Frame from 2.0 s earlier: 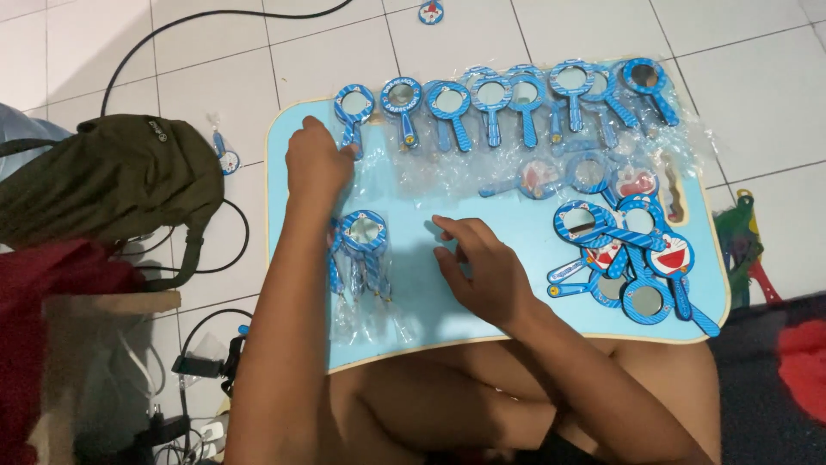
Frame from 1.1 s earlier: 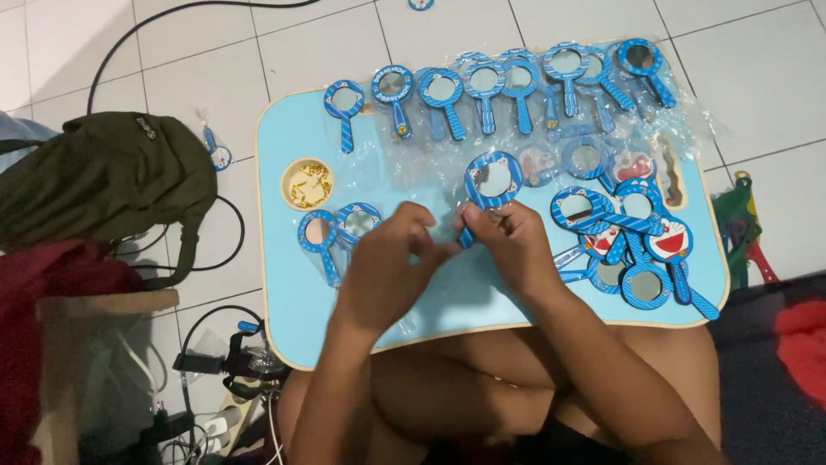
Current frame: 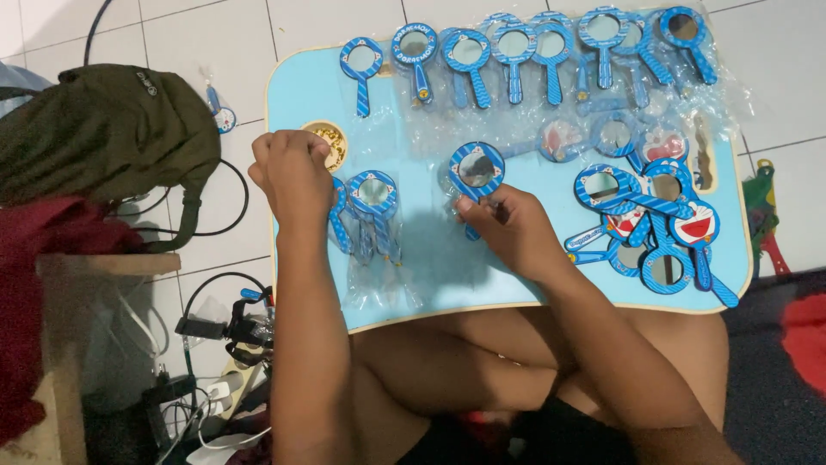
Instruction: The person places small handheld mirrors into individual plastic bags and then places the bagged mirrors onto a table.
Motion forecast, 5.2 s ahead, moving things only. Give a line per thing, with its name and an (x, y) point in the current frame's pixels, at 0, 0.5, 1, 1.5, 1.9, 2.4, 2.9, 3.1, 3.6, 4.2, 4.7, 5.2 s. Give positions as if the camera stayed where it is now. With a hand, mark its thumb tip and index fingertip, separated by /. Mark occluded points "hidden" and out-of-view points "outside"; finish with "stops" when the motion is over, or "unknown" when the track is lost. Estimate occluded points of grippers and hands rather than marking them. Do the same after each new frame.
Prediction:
blue hand mirror in clear bag: (475, 178) (455, 190) (442, 220) (446, 222) (446, 222) (438, 222) (464, 238) (468, 290) (475, 311) (471, 311) (459, 325) (484, 279)
small gold twist tie: hidden hidden (390, 187) (450, 219) (453, 217) (513, 206) stops
left hand: (323, 148)/(325, 155) (314, 154)/(318, 147) (376, 189)/(364, 166) (448, 224)/(442, 212) (442, 230)/(446, 216) (468, 271)/(503, 250) (499, 236)/(489, 221) (503, 246)/(474, 193) (521, 278)/(505, 232) (514, 279)/(493, 253) (504, 277)/(497, 280) (507, 281)/(501, 271)
right hand: (461, 201)/(480, 227) (456, 218)/(458, 196) (459, 232)/(458, 188) (459, 220)/(460, 217) (462, 213)/(459, 219) (531, 200)/(527, 196) (549, 177)/(534, 156) (515, 274)/(494, 197) (522, 264)/(515, 264) (519, 257)/(513, 258) (527, 270)/(522, 277) (523, 270)/(518, 267)

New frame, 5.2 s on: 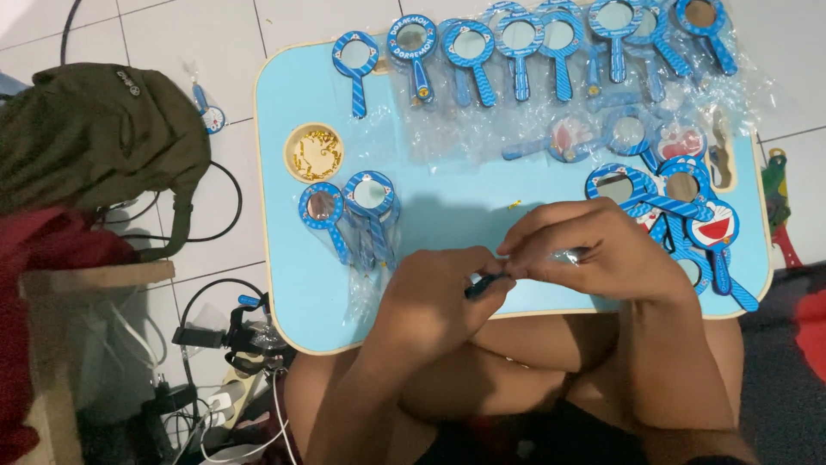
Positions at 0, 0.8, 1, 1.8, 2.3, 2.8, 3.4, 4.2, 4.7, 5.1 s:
blue hand mirror in clear bag: (479, 287) (470, 282) (468, 281) (463, 265) (459, 256) (438, 266) (444, 261) (447, 276) (449, 291) (449, 310)
small gold twist tie: (515, 203) (515, 203) (515, 203) (515, 203) (505, 210) (497, 216) hidden hidden hidden hidden
left hand: (504, 288)/(497, 275) (488, 248)/(480, 255) (495, 269)/(484, 269) (499, 258)/(497, 244) (478, 242)/(479, 228) (463, 226)/(463, 220) (481, 238)/(485, 225) (474, 240)/(478, 232) (479, 241)/(478, 232) (477, 258)/(482, 248)
right hand: (520, 276)/(516, 273) (504, 242)/(498, 242) (510, 257)/(507, 264) (511, 250)/(516, 223) (529, 224)/(523, 174) (509, 210)/(504, 213) (504, 227)/(491, 208) (497, 227)/(489, 234) (495, 230)/(494, 242) (506, 253)/(498, 260)

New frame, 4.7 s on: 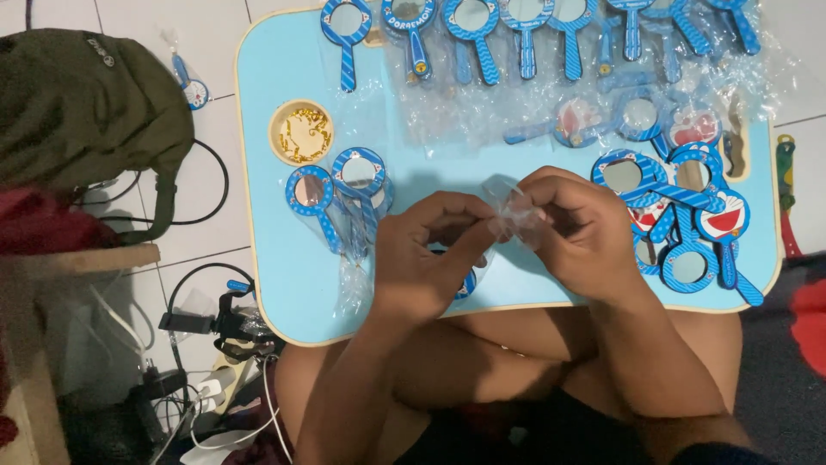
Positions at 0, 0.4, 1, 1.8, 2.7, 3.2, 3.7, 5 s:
blue hand mirror in clear bag: (463, 276) (465, 299) (457, 327) (459, 305) (463, 307) (478, 254) (512, 241) (478, 273)
left hand: (499, 223)/(496, 212) (497, 243)/(502, 231) (505, 268)/(513, 256) (510, 275)/(500, 270) (509, 260)/(506, 202) (478, 227)/(477, 203) (483, 222)/(485, 207) (476, 273)/(500, 264)
right hand: (515, 210)/(512, 222) (529, 237)/(520, 245) (516, 257)/(536, 257) (525, 261)/(536, 260) (521, 258)/(520, 250) (492, 272)/(485, 213) (497, 241)/(505, 209) (507, 282)/(505, 274)

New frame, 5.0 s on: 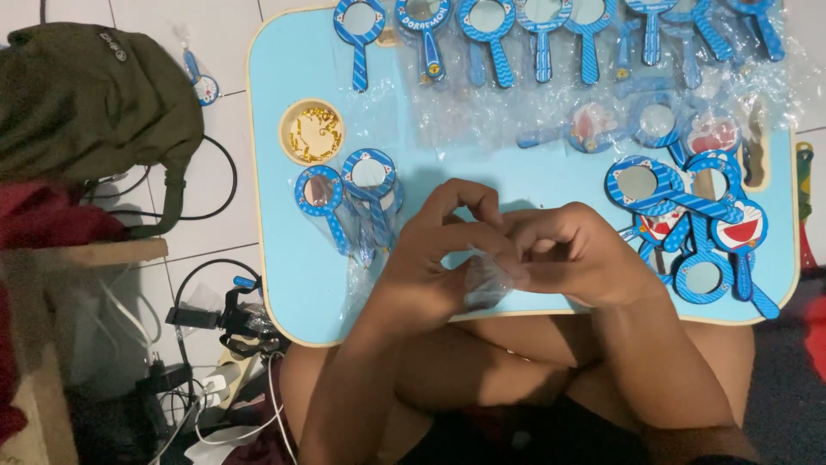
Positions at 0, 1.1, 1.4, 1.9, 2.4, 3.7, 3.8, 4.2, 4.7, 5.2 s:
blue hand mirror in clear bag: (488, 274) (487, 273) (490, 272) (489, 243) (492, 236) (414, 170) stops
blue hand mirror in clear bag: (359, 31) (359, 31) (359, 31) (359, 31) (359, 31) (341, 65) (354, 100) (509, 122) (435, 178) (457, 167)
left hand: (486, 274)/(512, 266) (500, 254)/(503, 245) (486, 226)/(490, 208) (423, 185)/(429, 186) (483, 285)/(479, 208) (318, 111)/(336, 119) (348, 131)/(377, 155) (590, 303)/(596, 321) (433, 206)/(395, 136) (417, 212)/(388, 102)
right hand: (517, 283)/(516, 275) (515, 264)/(508, 257) (517, 233)/(511, 225) (492, 250)/(504, 165) (513, 229)/(510, 166) (507, 165)/(495, 143) (491, 186)/(468, 172) (527, 199)/(522, 146) (492, 238)/(482, 200) (483, 244)/(473, 193)

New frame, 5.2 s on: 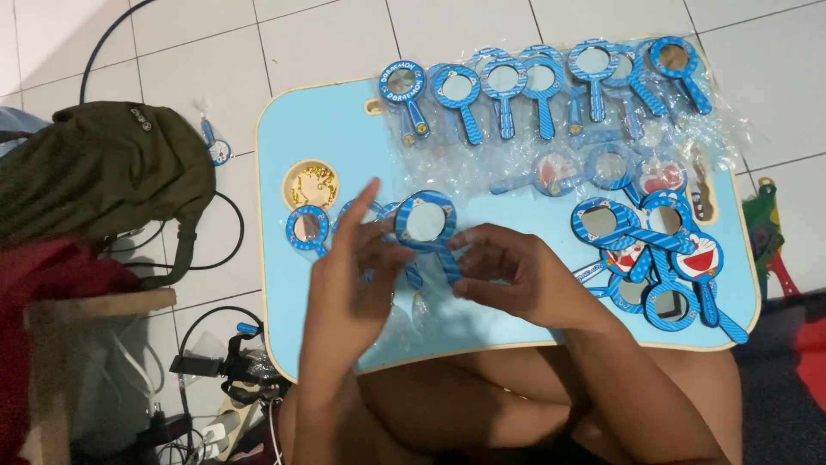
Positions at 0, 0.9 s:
blue hand mirror in clear bag: (430, 230) (460, 198)
left hand: (403, 267)/(377, 185) (284, 193)/(286, 193)
right hand: (460, 295)/(450, 253) (467, 263)/(458, 226)

